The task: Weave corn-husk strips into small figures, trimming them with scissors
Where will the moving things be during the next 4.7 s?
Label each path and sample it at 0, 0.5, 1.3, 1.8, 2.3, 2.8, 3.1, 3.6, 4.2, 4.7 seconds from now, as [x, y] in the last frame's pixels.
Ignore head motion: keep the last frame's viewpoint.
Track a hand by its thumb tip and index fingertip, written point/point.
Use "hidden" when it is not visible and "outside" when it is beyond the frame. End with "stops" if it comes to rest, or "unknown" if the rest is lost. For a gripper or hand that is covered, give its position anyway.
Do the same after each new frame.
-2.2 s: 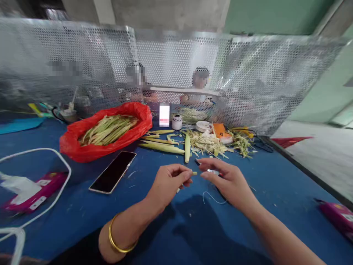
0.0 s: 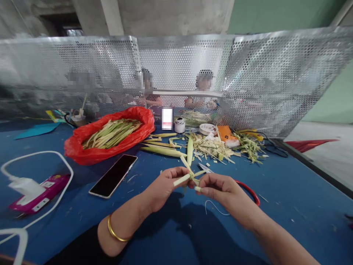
woven corn-husk figure: [191, 175] [190, 175] [189, 174] [192, 175] [193, 176] [189, 175] [198, 184] stops
small folded husk piece: [197, 189] [196, 191] [208, 180] [202, 182] [203, 177] [206, 180] [199, 182] [199, 184] [197, 183] [198, 186]
left hand: [194, 177]/[193, 178] [196, 180]/[191, 180] [191, 176]/[190, 176] [193, 176]/[192, 172] [192, 173]/[196, 174] [194, 177]/[194, 174] [205, 192]/[205, 188] [206, 191]/[206, 188] [202, 190]/[203, 190] [204, 191]/[203, 185]
right hand: [197, 188]/[201, 193] [196, 190]/[199, 196] [210, 178]/[212, 185] [207, 180]/[207, 186] [204, 177]/[204, 180] [210, 180]/[211, 185] [204, 181]/[204, 186] [203, 183]/[203, 187] [202, 183]/[201, 188] [201, 185]/[203, 190]

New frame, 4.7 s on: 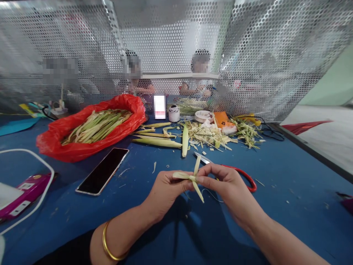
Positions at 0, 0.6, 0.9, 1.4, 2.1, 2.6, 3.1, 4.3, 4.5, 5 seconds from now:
left hand: [199, 183]/[198, 175] [198, 183]/[199, 184] [195, 183]/[193, 185] [199, 184]/[197, 184] [193, 180]/[194, 181] [194, 180]/[193, 183] [198, 185]/[198, 186] [198, 181]/[194, 186] [196, 180]/[194, 183] [195, 180]/[193, 183]
right hand: [195, 177]/[198, 181] [196, 177]/[197, 174] [194, 179]/[195, 184] [195, 175]/[197, 181] [197, 178]/[189, 166] [199, 177]/[193, 182] [196, 181]/[199, 189] [199, 178]/[199, 185] stops

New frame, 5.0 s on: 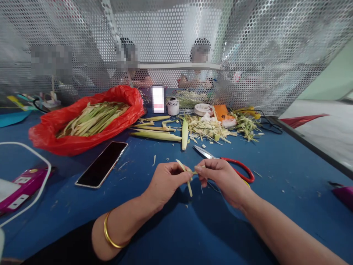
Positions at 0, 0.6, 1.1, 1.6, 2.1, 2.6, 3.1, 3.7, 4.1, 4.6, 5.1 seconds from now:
woven corn-husk figure: [190, 175] [183, 167] [190, 175] [185, 166] [189, 174] [195, 180] [194, 176] [188, 168] [181, 164] [182, 164] [193, 179]
thin white thread: [202, 188] [200, 181] [198, 169] [188, 163] [194, 163] [192, 168] [197, 165] [193, 169] [189, 172] stops
left hand: [195, 172]/[193, 175] [185, 163]/[188, 166] [196, 175]/[197, 173] [189, 164]/[188, 166] [192, 173]/[193, 178] [197, 182]/[197, 183] [196, 178]/[197, 183] [191, 167]/[190, 168] [185, 160]/[183, 163] [186, 163]/[186, 165] [197, 184]/[197, 186]
right hand: [194, 165]/[198, 175] [207, 176]/[204, 182] [196, 175]/[201, 176] [193, 172]/[195, 173] [204, 162]/[204, 168] [197, 168]/[198, 174] [205, 162]/[204, 166] [195, 169]/[195, 174] [195, 175]/[195, 182] [197, 173]/[194, 180] [198, 172]/[198, 179]

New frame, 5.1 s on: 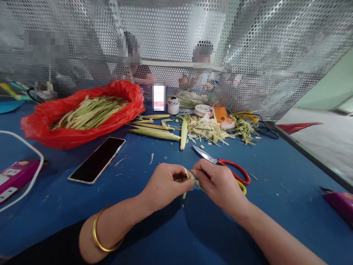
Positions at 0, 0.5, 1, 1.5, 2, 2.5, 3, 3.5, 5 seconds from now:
woven corn-husk figure: [190, 178] [195, 178] [181, 163] [188, 174] [191, 177] [189, 169] [183, 165] [196, 182] [181, 164]
left hand: [194, 183]/[194, 186] [188, 177]/[198, 175] [183, 163]/[184, 165] [194, 178]/[195, 178] [194, 181]/[194, 179] [193, 172]/[191, 170] [184, 168]/[184, 165] [199, 187]/[195, 185] [184, 166]/[186, 164]
right hand: [196, 172]/[195, 179] [190, 172]/[197, 178] [186, 170]/[190, 180] [195, 169]/[192, 173] [195, 169]/[195, 175] [189, 172]/[192, 178] [190, 179]/[187, 184] [193, 172]/[198, 177] [189, 187]/[181, 192]

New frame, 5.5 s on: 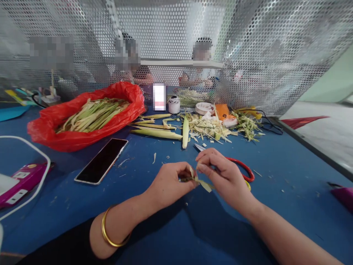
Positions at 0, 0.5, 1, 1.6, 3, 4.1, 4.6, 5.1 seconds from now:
woven corn-husk figure: [195, 180] [193, 168] [184, 166] [196, 184] [182, 197] [185, 197] [185, 193] [185, 193]
thin white thread: [187, 169] [186, 171] [186, 172] [195, 169] hidden [181, 179] [182, 176] hidden
left hand: [197, 183]/[197, 183] [196, 172]/[198, 169] [188, 167]/[191, 169] [191, 180]/[196, 176] [194, 182]/[184, 188] [193, 186]/[190, 187] [193, 181]/[186, 179] [187, 183]/[187, 182]
right hand: [201, 165]/[202, 174] [194, 167]/[199, 175] [194, 170]/[191, 179] [199, 159]/[199, 167] [190, 180]/[191, 190] [196, 182]/[191, 183] [196, 185]/[193, 193] [195, 180]/[188, 179]

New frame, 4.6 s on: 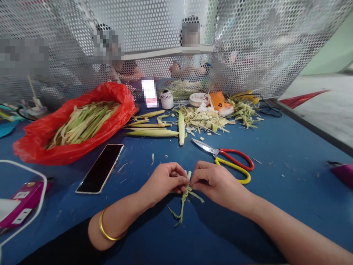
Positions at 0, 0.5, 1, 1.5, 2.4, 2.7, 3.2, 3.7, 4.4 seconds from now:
thin white thread: [181, 175] hidden hidden hidden [191, 178] [191, 186] [193, 186] [172, 177] hidden
left hand: [193, 179]/[186, 178] [187, 182]/[188, 181] [185, 177]/[186, 179] [185, 178]/[186, 180] [186, 179]/[187, 181] [185, 179]/[184, 183] [180, 178]/[176, 183] [180, 178]/[176, 184] [186, 179]/[182, 185]
right hand: [196, 183]/[194, 191] [195, 177]/[188, 177] [193, 179]/[185, 178] [192, 179]/[185, 180] [197, 178]/[193, 180] [202, 185]/[196, 191] [208, 187]/[203, 195] [196, 187]/[193, 188] [198, 186]/[193, 191]

